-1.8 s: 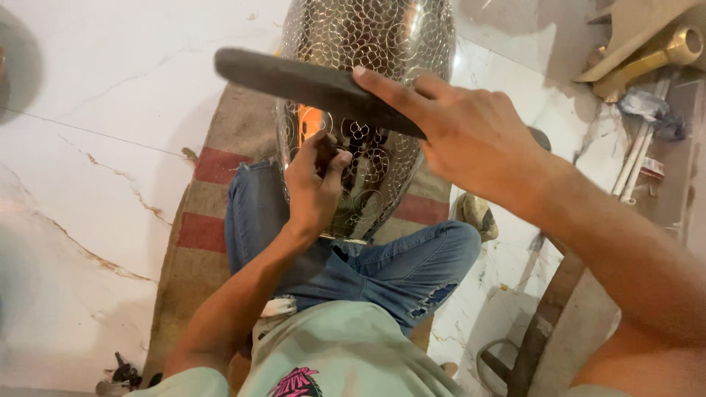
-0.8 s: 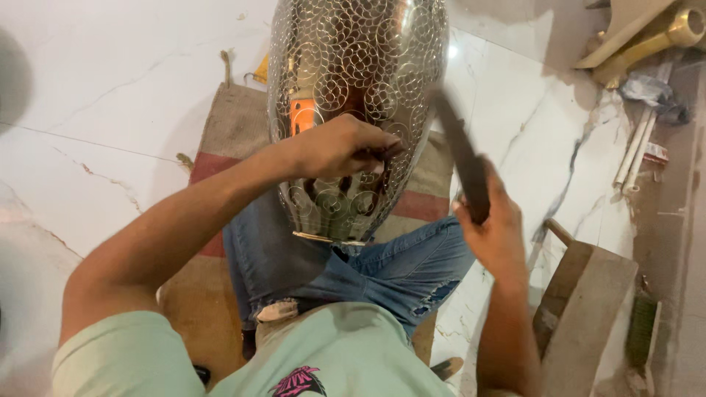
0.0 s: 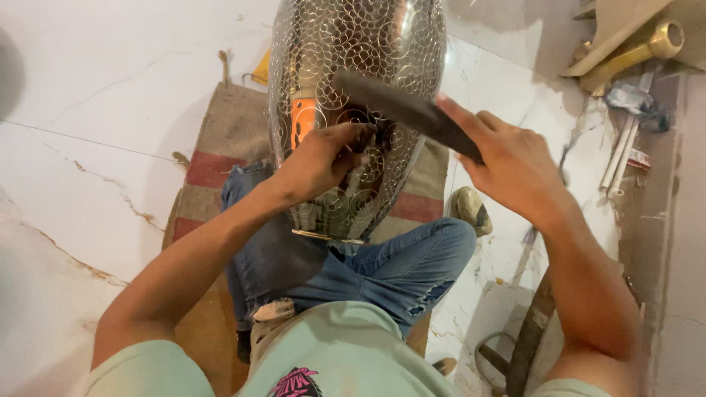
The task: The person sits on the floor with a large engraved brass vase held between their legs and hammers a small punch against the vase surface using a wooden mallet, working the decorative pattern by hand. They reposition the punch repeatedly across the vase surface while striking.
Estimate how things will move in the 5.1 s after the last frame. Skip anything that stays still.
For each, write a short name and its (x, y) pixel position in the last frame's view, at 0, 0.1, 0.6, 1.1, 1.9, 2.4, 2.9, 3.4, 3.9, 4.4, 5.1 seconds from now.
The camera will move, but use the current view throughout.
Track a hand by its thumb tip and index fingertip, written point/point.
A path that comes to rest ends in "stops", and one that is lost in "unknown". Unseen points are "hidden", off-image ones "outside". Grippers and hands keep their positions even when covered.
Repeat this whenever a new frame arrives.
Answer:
dark wooden mallet stick: (436, 124) (431, 111) (345, 111) (406, 78) (486, 163) (418, 118) (442, 133) (419, 120) (481, 141) (444, 187) (452, 154)
small metal punch: (362, 139) (354, 138) (318, 161) (343, 137) (388, 160) (337, 147) (325, 150) (336, 138) (381, 152) (381, 144) (362, 143)
left hand: (365, 158)/(368, 127) (361, 157)/(360, 127) (340, 162)/(326, 149) (352, 151)/(343, 121) (378, 175)/(399, 150) (350, 161)/(341, 139) (342, 153)/(329, 134) (349, 154)/(341, 130) (377, 167)/(393, 142) (383, 170)/(397, 142) (368, 161)/(371, 131)
right hand: (453, 151)/(461, 79) (463, 157)/(432, 99) (414, 131)/(335, 95) (439, 126)/(422, 55) (441, 209)/(468, 166) (445, 146)/(399, 84) (455, 147)/(392, 102) (456, 136)/(396, 93) (457, 197)/(473, 150) (427, 227)/(461, 189) (465, 172)/(461, 110)

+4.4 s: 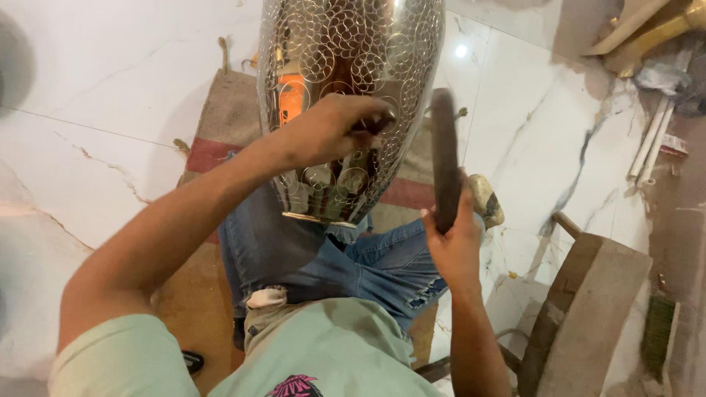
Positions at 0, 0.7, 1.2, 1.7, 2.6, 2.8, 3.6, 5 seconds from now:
dark wooden mallet stick: (446, 171) (449, 130) (396, 130) (370, 72) (470, 153) (448, 182) (443, 122) (432, 113)
small metal punch: (375, 122) (354, 122) (304, 153) (310, 138) (379, 143) (387, 159) (340, 129) (334, 127)
left hand: (376, 150)/(392, 121) (360, 141)/(364, 109) (328, 151)/(317, 139) (331, 138)/(318, 124) (370, 161)/(384, 144) (371, 172)/(390, 158) (347, 142)/(339, 112) (345, 142)/(337, 116)
right hand: (428, 213)/(464, 172) (465, 151)/(457, 80) (416, 151)/(337, 97) (437, 120)/(371, 63) (441, 203)/(459, 159) (425, 211)/(456, 179) (460, 147)/(424, 82) (453, 132)/(409, 71)

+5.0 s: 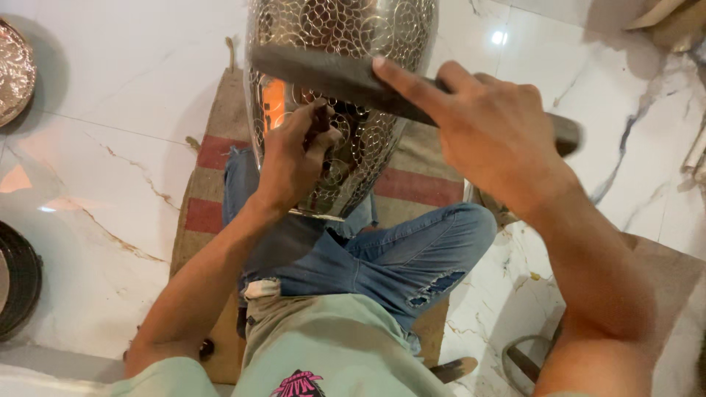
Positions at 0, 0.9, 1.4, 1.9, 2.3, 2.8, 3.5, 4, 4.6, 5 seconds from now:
dark wooden mallet stick: (410, 97) (420, 166) (426, 128) (380, 118) (423, 126) (437, 125) (426, 193) (434, 111) (410, 122) (419, 134)
small metal punch: (322, 118) (346, 123) (328, 125) (301, 142) (305, 143) (356, 131) (355, 129) (348, 130) (308, 138) (316, 142)
left hand: (334, 133)/(325, 107) (349, 142)/(352, 106) (338, 141)/(334, 114) (318, 143)/(303, 127) (326, 138)/(313, 125) (355, 148)/(366, 123) (357, 150)/(365, 116) (348, 149)/(353, 124) (327, 144)/(318, 129) (330, 144)/(322, 127)
right hand: (438, 117)/(378, 52) (421, 205)/(452, 160) (440, 142)/(406, 79) (394, 176)/(339, 90) (409, 126)/(343, 74) (448, 169)/(443, 118) (398, 220)/(437, 179) (433, 162)/(447, 97) (430, 146)/(378, 92) (420, 139)/(368, 87)

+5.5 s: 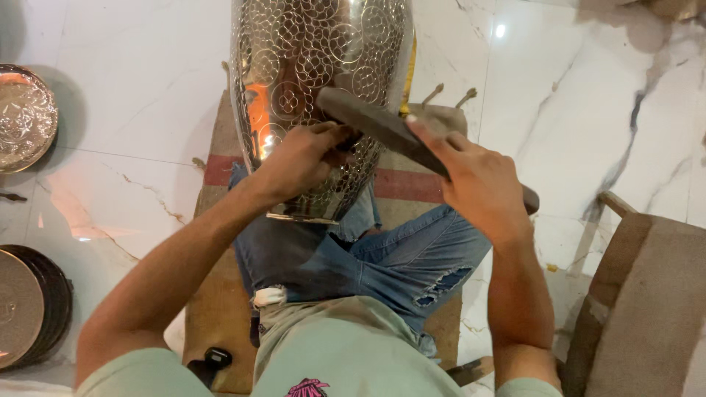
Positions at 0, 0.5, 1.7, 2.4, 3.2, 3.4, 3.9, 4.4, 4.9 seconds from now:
dark wooden mallet stick: (421, 149) (425, 202) (341, 130) (407, 138) (442, 220) (412, 206) (391, 237) stops
small metal punch: (349, 141) (376, 170) (301, 163) (324, 141) (374, 177) (369, 130) hidden hidden hidden
pale gold stone-like lump with dark patch: (512, 193) (512, 193) (512, 193) (512, 193) (512, 193) (512, 193) (494, 177) (483, 312) (480, 323)
left hand: (341, 156)/(356, 126) (357, 182)/(376, 172) (319, 163)/(311, 154) (327, 153)/(330, 129) (356, 189)/(377, 180) (366, 148)/(378, 131) (225, 225)/(211, 215) (230, 219)/(218, 209) (234, 216)/(231, 209)
right hand: (432, 163)/(434, 105) (397, 223)/(433, 195) (397, 162)/(343, 127) (417, 141)/(376, 93) (401, 234)/(447, 213) (391, 237)/(426, 206) (484, 177)/(507, 144) (488, 309)/(509, 296) (470, 315)/(494, 300)

